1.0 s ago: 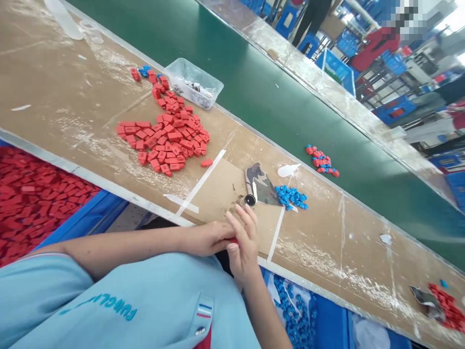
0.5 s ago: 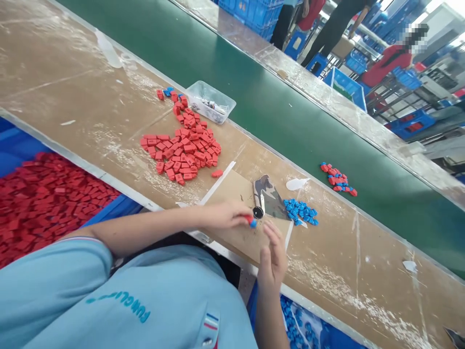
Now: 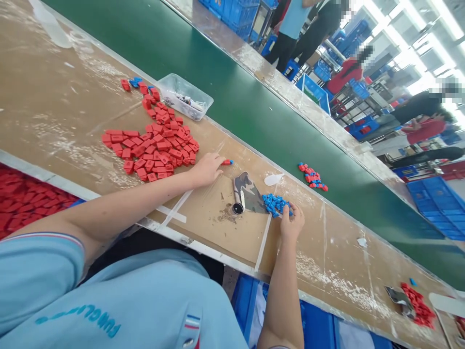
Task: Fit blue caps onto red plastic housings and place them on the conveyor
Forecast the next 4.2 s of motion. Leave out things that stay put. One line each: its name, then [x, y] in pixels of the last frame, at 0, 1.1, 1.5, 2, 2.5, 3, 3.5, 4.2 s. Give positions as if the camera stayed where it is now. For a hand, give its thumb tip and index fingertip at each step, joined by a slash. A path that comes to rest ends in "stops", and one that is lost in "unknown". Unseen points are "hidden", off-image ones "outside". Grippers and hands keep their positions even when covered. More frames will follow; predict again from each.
pile of blue caps: [276, 205] [265, 237] stops
red plastic housing: hidden [212, 193] [214, 206] [214, 211] [214, 207] [213, 207] [215, 211] [217, 214]
blue cap: hidden [278, 194] [271, 204] [262, 218] [245, 210] [241, 209] [242, 209] [238, 220]
left hand: [220, 170]/[225, 163] [212, 196]/[216, 190] [217, 213]/[217, 205] [218, 217]/[221, 213] [214, 211]/[224, 207] [215, 213]/[223, 207] [217, 216]/[224, 211] [217, 220]/[223, 216]
right hand: [286, 206]/[286, 203] [278, 212]/[276, 215] [275, 193]/[275, 200] [261, 218]/[264, 213] [246, 213]/[246, 206] [243, 211]/[239, 205] [243, 213]/[243, 207] [239, 222]/[238, 215]

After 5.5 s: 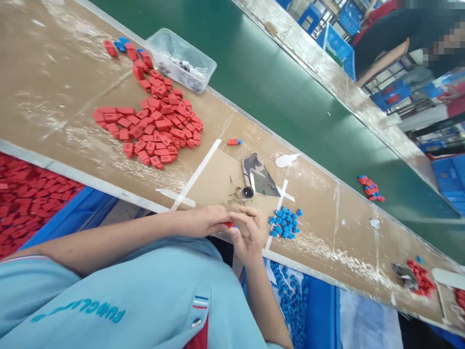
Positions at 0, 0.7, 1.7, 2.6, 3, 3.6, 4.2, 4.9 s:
red plastic housing: [229, 224] [236, 168] [236, 150] stops
blue cap: hidden [242, 169] [242, 147] stops
red plastic housing: hidden hidden [207, 177] [221, 198] [222, 194] [227, 198] [225, 203] [228, 223]
blue cap: hidden hidden [266, 206] [252, 193] [248, 192] [248, 199] [233, 205] [235, 226]
left hand: [232, 229]/[234, 231] [240, 172]/[238, 175] [214, 181]/[220, 175] [227, 207]/[231, 199] [228, 205]/[233, 195] [230, 204]/[233, 199] [229, 206]/[236, 203] [232, 225]/[235, 228]
right hand: [231, 228]/[229, 214] [272, 217]/[274, 215] [265, 209]/[269, 202] [257, 196]/[253, 191] [254, 195]/[250, 191] [251, 202]/[252, 197] [237, 210]/[237, 204] [236, 226]/[231, 209]

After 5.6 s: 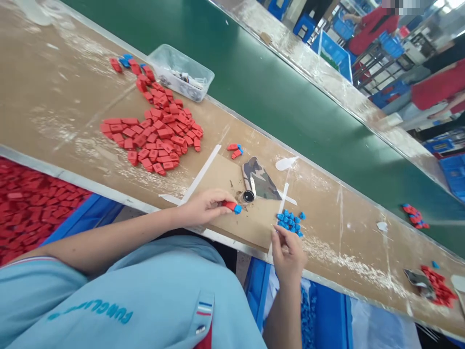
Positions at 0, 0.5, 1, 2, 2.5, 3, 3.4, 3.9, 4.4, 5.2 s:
red plastic housing: [230, 206] [234, 165] [234, 161] stops
blue cap: [238, 208] [239, 166] [240, 163] stops
red plastic housing: hidden hidden hidden [226, 197] [226, 194] [224, 200] [226, 203] [227, 207] [227, 209] [226, 212]
blue cap: hidden hidden [276, 227] [251, 195] [250, 195] [251, 195] [253, 197] [237, 208] [235, 212] [234, 216]
left hand: [231, 211]/[236, 210] [235, 166]/[236, 167] [197, 148]/[203, 152] [228, 207]/[231, 199] [231, 201]/[231, 194] [224, 205]/[220, 196] [230, 213]/[228, 202] [230, 216]/[229, 206] [229, 216]/[228, 207] [228, 215]/[231, 212]
right hand: [272, 234]/[271, 228] [275, 233]/[274, 231] [274, 231]/[278, 225] [254, 198]/[251, 193] [252, 198]/[251, 192] [252, 198]/[250, 194] [254, 202]/[255, 197] [240, 213]/[239, 204] [237, 216]/[237, 209] [235, 220]/[235, 213]

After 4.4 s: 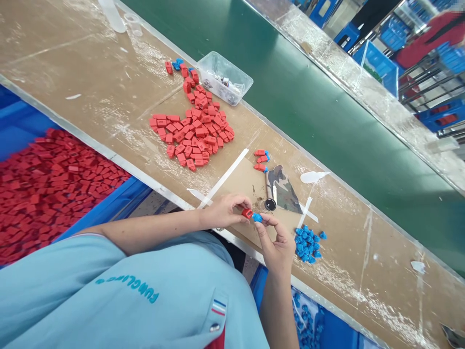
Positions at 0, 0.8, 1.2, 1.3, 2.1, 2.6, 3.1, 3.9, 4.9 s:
red plastic housing: [247, 213] [247, 217] [244, 220] [244, 220] [251, 226] [252, 253] [249, 201] [241, 192] [241, 229]
blue cap: [256, 218] [254, 222] [250, 223] [249, 224] [256, 229] [255, 214] [253, 196] [246, 185] [248, 226]
left hand: [248, 221]/[249, 212] [248, 220]/[252, 218] [243, 219]/[252, 223] [244, 220]/[251, 223] [250, 228]/[254, 226] [254, 259]/[255, 260] [250, 202]/[254, 204] [242, 187]/[250, 195] [250, 220]/[242, 232]
right hand: [258, 223]/[258, 216] [255, 226]/[255, 220] [250, 228]/[249, 223] [250, 228]/[250, 223] [259, 234]/[259, 225] [272, 242]/[260, 218] [292, 243]/[286, 228] [279, 234]/[276, 226] [252, 229]/[249, 222]

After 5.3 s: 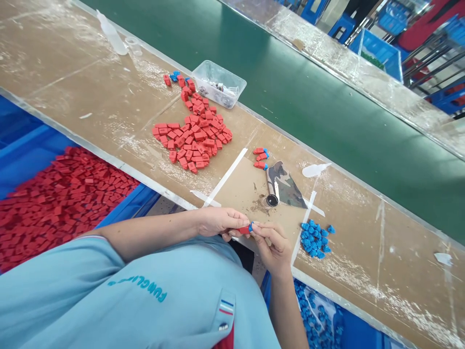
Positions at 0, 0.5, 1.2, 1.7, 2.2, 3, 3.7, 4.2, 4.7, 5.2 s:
red plastic housing: [244, 230] [244, 168] [249, 153] stops
blue cap: [251, 228] [250, 168] [253, 158] stops
red plastic housing: hidden hidden hidden hidden hidden hidden [228, 179] [237, 199] [246, 201] [248, 202]
blue cap: hidden hidden hidden hidden hidden hidden [304, 219] [284, 212] [282, 205] [275, 200]
left hand: [255, 221]/[247, 237] [248, 173]/[247, 173] [233, 147]/[247, 151] [235, 154]/[249, 154] [253, 189]/[248, 180] [221, 173]/[227, 170] [228, 177]/[230, 176] [236, 204]/[241, 196] [247, 208]/[254, 200] [253, 212]/[255, 200]
right hand: [256, 231]/[250, 229] [279, 232]/[277, 223] [281, 239]/[281, 231] [278, 237]/[277, 229] [279, 236]/[275, 229] [330, 227]/[333, 225] [301, 221]/[307, 216] [282, 218]/[285, 209] [284, 209]/[284, 204] [280, 203]/[274, 197]

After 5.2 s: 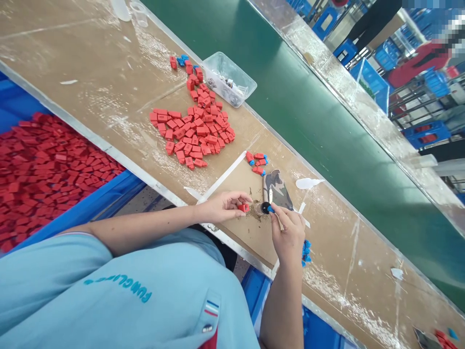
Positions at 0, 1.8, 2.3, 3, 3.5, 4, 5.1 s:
red plastic housing: [243, 207] [244, 221] [247, 255] [248, 200] [249, 167] stops
blue cap: [270, 208] [250, 226] [251, 215] [253, 202] [256, 169] stops
red plastic housing: hidden hidden hidden hidden hidden [201, 163] [229, 193]
blue cap: hidden hidden hidden hidden hidden [297, 254] [279, 223]
left hand: [248, 218]/[250, 206] [245, 225]/[245, 224] [248, 262]/[241, 260] [248, 204]/[241, 204] [241, 180]/[248, 165] [198, 168]/[202, 164] [228, 198]/[239, 195]
right hand: [274, 212]/[269, 205] [248, 230]/[249, 225] [260, 251]/[248, 222] [295, 252]/[296, 243] [290, 255]/[292, 254] [301, 255]/[300, 255] [278, 227]/[281, 220]

